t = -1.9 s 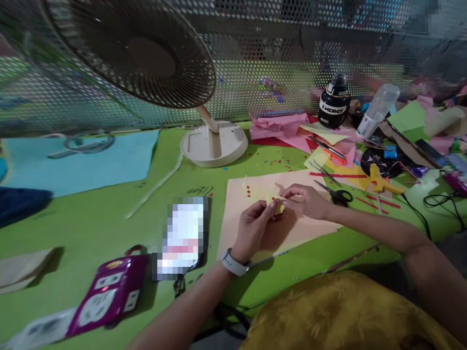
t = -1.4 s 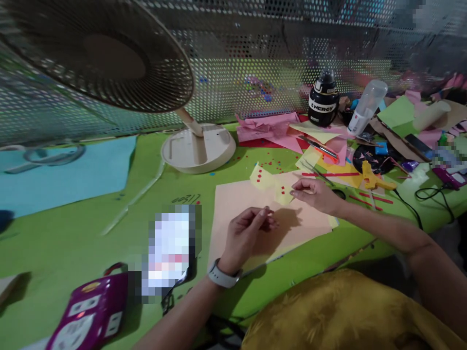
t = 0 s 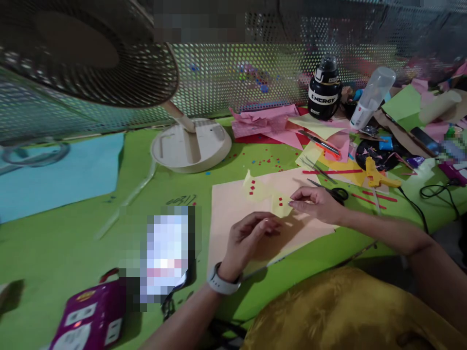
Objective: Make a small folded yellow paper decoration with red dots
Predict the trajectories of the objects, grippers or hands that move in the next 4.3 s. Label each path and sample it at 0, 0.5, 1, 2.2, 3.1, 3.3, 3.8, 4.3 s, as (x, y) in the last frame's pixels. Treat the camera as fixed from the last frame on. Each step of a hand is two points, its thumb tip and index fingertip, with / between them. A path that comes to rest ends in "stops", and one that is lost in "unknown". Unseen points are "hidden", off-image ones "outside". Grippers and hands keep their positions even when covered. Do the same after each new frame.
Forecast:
folded yellow paper with red dots: (267, 193) (263, 198) (261, 197) (263, 198) (252, 194) (253, 194) (251, 193) (246, 192)
yellow hot glue gun: (375, 176) (375, 176) (375, 176) (375, 176) (375, 176) (376, 174) (347, 184) (295, 201)
left hand: (268, 220)/(274, 220) (277, 214)/(277, 216) (274, 212)/(274, 213) (275, 213)/(277, 215) (263, 206)/(265, 207) stops
right hand: (287, 208)/(290, 207) (283, 207)/(290, 206) (289, 195)/(293, 194) (272, 208)/(281, 200) (338, 175)/(339, 173) (379, 179)/(377, 168) unknown

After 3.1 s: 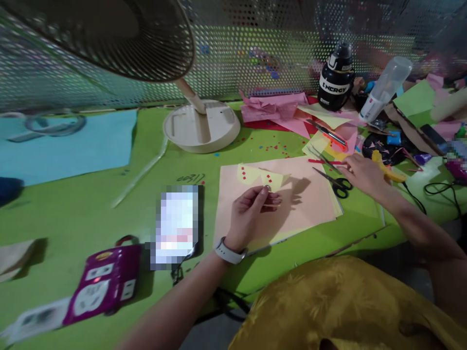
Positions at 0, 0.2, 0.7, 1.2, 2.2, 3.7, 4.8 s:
yellow hot glue gun: (382, 166) (381, 168) (352, 174) (303, 182) (302, 190) (303, 191) (326, 178)
right hand: (343, 166)/(345, 166) (383, 174)/(382, 163) unknown

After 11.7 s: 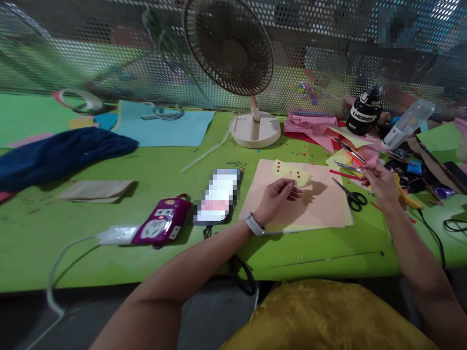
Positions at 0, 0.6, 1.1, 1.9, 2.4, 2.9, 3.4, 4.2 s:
metal tweezers: (355, 169) (354, 168) (354, 169) (362, 167) (372, 170) (339, 154) (335, 152) (329, 157)
right hand: (362, 169)/(363, 169) (361, 169)/(361, 169) (360, 169)/(361, 168) (369, 162)/(370, 163) (365, 165)/(364, 166) (335, 149)/(334, 155) (322, 153)/(323, 158) (320, 156)/(319, 157)

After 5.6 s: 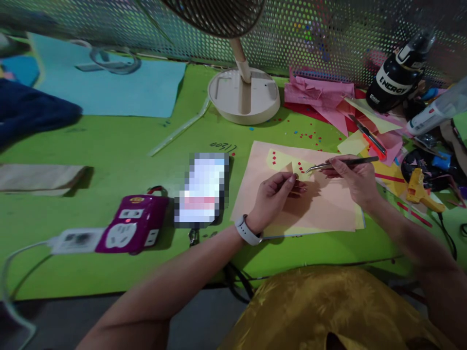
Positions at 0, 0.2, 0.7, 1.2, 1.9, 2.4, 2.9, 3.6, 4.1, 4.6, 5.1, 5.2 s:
folded yellow paper with red dots: (289, 162) (289, 163) (290, 163) (290, 163) (290, 164) (291, 164) (290, 164) (289, 164) (290, 163) (295, 168) (294, 172) (294, 173)
metal tweezers: (343, 163) (341, 163) (340, 163) (342, 162) (340, 162) (340, 163) (343, 163) (344, 167) (354, 162) (338, 176) (324, 180) (324, 180)
small red paper dot: (306, 172) (305, 172) (304, 172) (305, 173) (304, 173) (304, 174) (304, 174) (303, 173) (303, 171) (309, 177) (308, 185) (308, 186)
left hand: (300, 177)/(298, 181) (300, 177)/(298, 182) (302, 178)/(300, 182) (300, 178)/(300, 182) (301, 179)/(300, 181) (302, 179)/(301, 182) (302, 179)/(300, 183) (301, 179)/(300, 182) (300, 178)/(298, 181) (305, 183)/(303, 184) (314, 190)/(309, 194) (314, 190)/(308, 195)
right hand: (331, 163)/(328, 160) (331, 160)/(326, 159) (331, 159)/(326, 159) (333, 159)/(329, 159) (332, 159)/(328, 159) (332, 159)/(328, 160) (334, 159)/(331, 160) (331, 163)/(329, 163) (347, 156)/(337, 156) (324, 172)/(317, 171) (315, 181)/(312, 184) (315, 182)/(312, 184)

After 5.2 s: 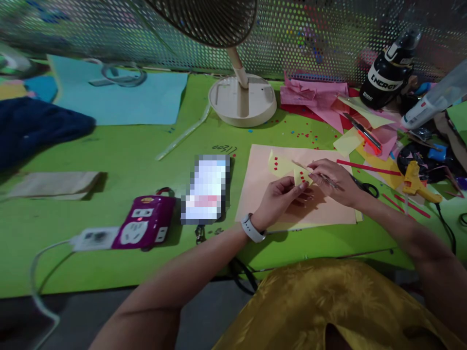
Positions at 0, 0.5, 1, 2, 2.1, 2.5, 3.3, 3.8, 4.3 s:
folded yellow paper with red dots: (290, 169) (289, 170) (289, 170) (288, 173) (287, 173) (287, 170) (286, 166) (295, 172) (379, 96)
metal tweezers: (320, 175) (320, 176) (320, 177) (320, 181) (321, 180) (320, 180) (422, 164) (330, 184) (401, 145)
small red paper dot: (304, 181) hidden hidden hidden hidden hidden (300, 178) (309, 186) (373, 123)
left hand: (310, 184)/(306, 190) (309, 184)/(304, 192) (309, 186)/(307, 191) (308, 185)/(301, 194) (308, 185)/(302, 195) (303, 182)/(298, 193) (302, 178)/(300, 187) (309, 188)/(307, 196) (306, 188)/(312, 187)
right hand: (311, 177)/(309, 180) (311, 178)/(309, 180) (311, 178)/(308, 180) (309, 181)/(306, 183) (309, 180)/(305, 182) (307, 181)/(303, 181) (406, 171)/(391, 150) (320, 183)/(317, 178) (390, 130)/(381, 131)

